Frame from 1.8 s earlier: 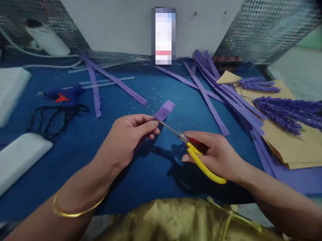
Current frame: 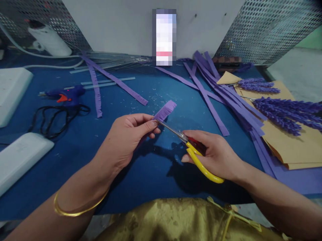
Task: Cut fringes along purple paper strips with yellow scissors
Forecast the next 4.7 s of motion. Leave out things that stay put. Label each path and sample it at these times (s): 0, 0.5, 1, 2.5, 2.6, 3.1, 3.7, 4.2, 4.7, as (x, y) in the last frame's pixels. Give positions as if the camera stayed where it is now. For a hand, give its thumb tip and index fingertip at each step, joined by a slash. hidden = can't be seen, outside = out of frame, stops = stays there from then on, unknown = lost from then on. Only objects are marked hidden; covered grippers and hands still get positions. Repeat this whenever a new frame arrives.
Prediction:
right hand: (178, 157)/(179, 138) (180, 157)/(179, 141) (180, 157)/(179, 141) (182, 157)/(179, 146) (181, 158)/(179, 144) (181, 159)/(178, 144) (181, 158)/(179, 141) (181, 158)/(179, 143) (181, 158)/(179, 151)

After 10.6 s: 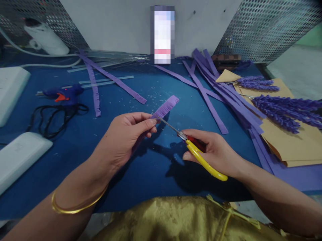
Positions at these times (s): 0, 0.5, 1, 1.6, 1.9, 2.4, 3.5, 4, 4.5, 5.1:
yellow-handled scissors: (189, 143) (189, 143) (189, 143) (189, 143) (190, 144) (188, 142) (190, 142) (188, 143) (190, 139) (195, 129)
purple paper strip: (158, 114) (159, 114) (159, 114) (160, 116) (159, 117) (158, 114) (159, 114) (160, 116) (161, 112) (152, 111)
left hand: (161, 122)/(159, 124) (161, 122)/(159, 125) (161, 121)/(160, 122) (162, 121)/(161, 124) (161, 121)/(160, 125) (161, 122)/(159, 124) (162, 121)/(160, 122) (161, 122)/(161, 124) (165, 118)/(163, 119) (151, 117)/(150, 117)
right hand: (178, 158)/(177, 141) (179, 159)/(178, 145) (181, 157)/(178, 140) (181, 158)/(178, 140) (182, 156)/(177, 142) (179, 158)/(176, 140) (182, 156)/(180, 139) (181, 156)/(181, 147) (181, 149)/(180, 143) (186, 136)/(184, 131)

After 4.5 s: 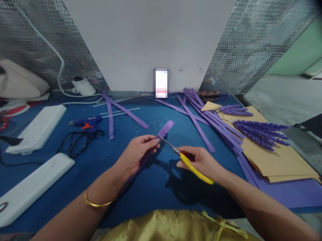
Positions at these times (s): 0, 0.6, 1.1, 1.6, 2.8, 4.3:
yellow-handled scissors: (182, 157) (187, 148) (181, 157) (181, 161) (181, 161) (181, 164)
purple paper strip: (159, 136) (153, 135) (155, 138) (153, 146) (151, 150) (152, 145)
left hand: (162, 140)/(161, 141) (153, 140)/(151, 139) (153, 138)/(156, 139) (151, 139)/(152, 138) (139, 133)/(141, 124) (156, 147)/(154, 150)
right hand: (176, 165)/(176, 161) (179, 154)/(179, 150) (173, 165)/(172, 159) (174, 170)/(172, 161) (173, 170)/(173, 161) (173, 175)/(172, 163)

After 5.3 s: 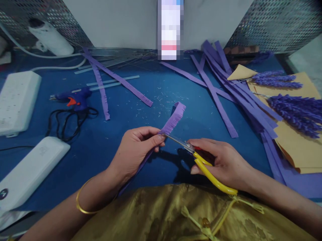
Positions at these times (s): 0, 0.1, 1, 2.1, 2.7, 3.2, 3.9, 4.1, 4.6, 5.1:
right hand: (187, 170)/(184, 148) (187, 169)/(184, 149) (188, 169)/(185, 152) (187, 169)/(188, 160) (188, 170)/(185, 150) (187, 170)/(185, 150) (189, 169)/(186, 152) (189, 169)/(187, 153) (188, 169)/(186, 157) (189, 169)/(188, 161)

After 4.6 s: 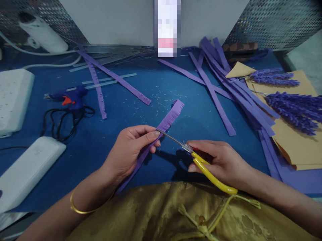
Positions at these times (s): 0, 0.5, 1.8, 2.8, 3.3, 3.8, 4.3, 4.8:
right hand: (185, 168)/(184, 155) (186, 168)/(186, 159) (187, 170)/(184, 150) (186, 166)/(185, 152) (185, 167)/(183, 146) (186, 169)/(183, 149) (186, 168)/(184, 152) (186, 168)/(185, 152)

